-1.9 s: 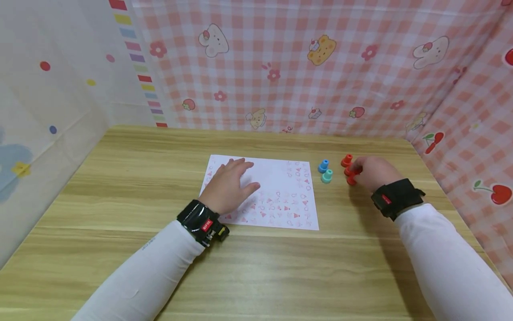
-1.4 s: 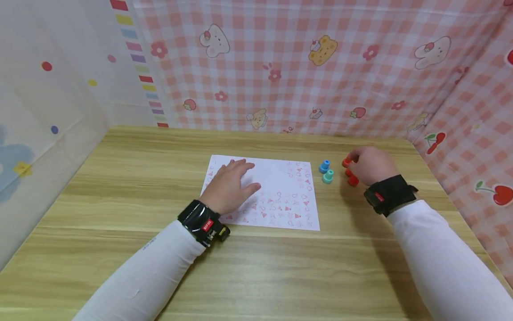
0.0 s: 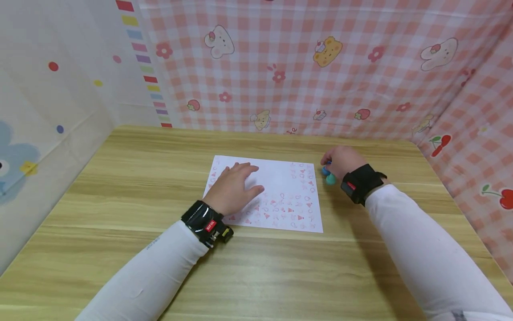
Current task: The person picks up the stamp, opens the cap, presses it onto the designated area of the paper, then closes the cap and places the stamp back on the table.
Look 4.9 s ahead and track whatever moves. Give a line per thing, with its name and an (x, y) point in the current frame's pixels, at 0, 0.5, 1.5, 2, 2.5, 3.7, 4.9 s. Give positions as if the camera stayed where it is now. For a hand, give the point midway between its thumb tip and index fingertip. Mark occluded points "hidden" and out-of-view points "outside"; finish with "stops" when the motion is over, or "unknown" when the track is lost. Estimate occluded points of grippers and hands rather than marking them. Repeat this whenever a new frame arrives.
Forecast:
blue stamp: (326, 169) (322, 159) (277, 179) (269, 183) stops
right hand: (320, 166) (317, 157) (277, 175) (270, 179) stops

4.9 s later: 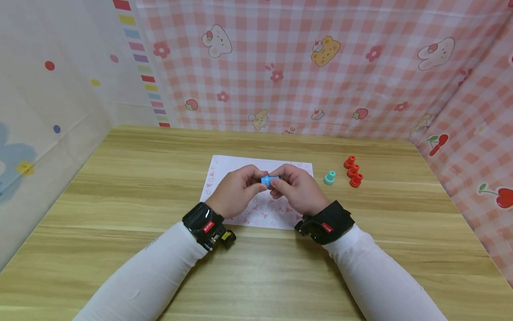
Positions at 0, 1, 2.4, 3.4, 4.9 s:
blue stamp: (269, 180) (275, 174) (293, 178) stops
blue stamp cap: (263, 180) (261, 177) (259, 176) (255, 172) (256, 173)
left hand: (266, 183) (264, 178) (261, 174) stops
right hand: (267, 178) (274, 173) (288, 176) stops

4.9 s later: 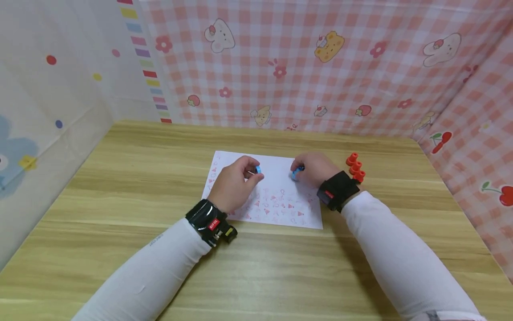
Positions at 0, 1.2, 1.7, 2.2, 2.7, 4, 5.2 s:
blue stamp: (296, 174) (279, 176) (276, 179) (275, 180) (274, 180) (273, 182) (344, 167)
blue stamp cap: (258, 169) (266, 176) (268, 178) (268, 179) (268, 180) (269, 182) hidden
left hand: (260, 170) (268, 176) (270, 177) (271, 179) (272, 180) (273, 182) (261, 176)
right hand: (291, 172) (277, 175) (275, 177) (274, 178) (273, 178) (273, 180) (339, 163)

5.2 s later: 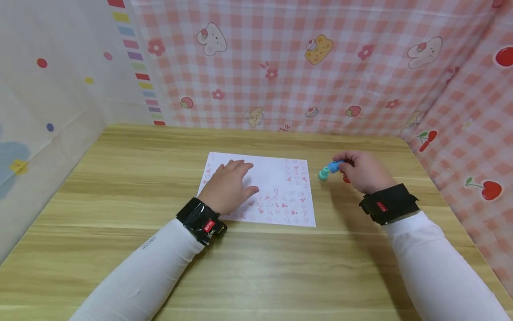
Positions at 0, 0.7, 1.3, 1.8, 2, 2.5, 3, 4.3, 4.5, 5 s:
blue stamp: (335, 166) (354, 184) stops
mint green stamp: (323, 174) (323, 174) (323, 174) (323, 174) (323, 174) (323, 174) (323, 173) (310, 172) (302, 174) (284, 181)
right hand: (330, 162) (349, 179) (348, 184) (343, 169) (332, 164) (314, 165) (317, 170) (305, 169) (299, 170) (282, 174)

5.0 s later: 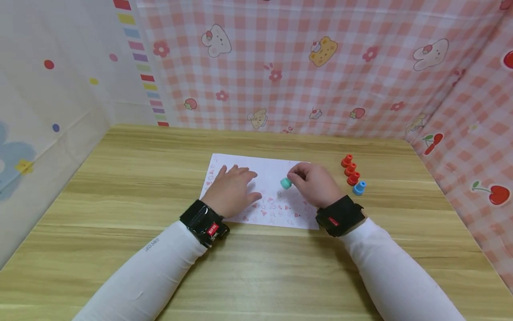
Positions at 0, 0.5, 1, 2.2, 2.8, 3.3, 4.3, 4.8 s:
mint green stamp: (287, 183) (273, 185) stops
mint green stamp cap: (285, 185) (270, 186) (266, 187) stops
left hand: (258, 184) (264, 186) (268, 189) stops
right hand: (285, 176) (274, 179) (271, 181) stops

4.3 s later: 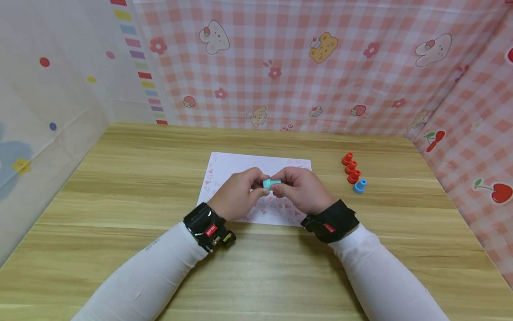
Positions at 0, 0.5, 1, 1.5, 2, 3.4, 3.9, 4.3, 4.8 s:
mint green stamp: (270, 184) (270, 183) (274, 180) (292, 166) (297, 172) (290, 183) stops
mint green stamp cap: (265, 185) (264, 183) (264, 181) (260, 178) stops
left hand: (268, 186) (268, 185) (267, 182) (262, 179) stops
right hand: (269, 184) (270, 183) (271, 180) (288, 166) (293, 170) (288, 180) stops

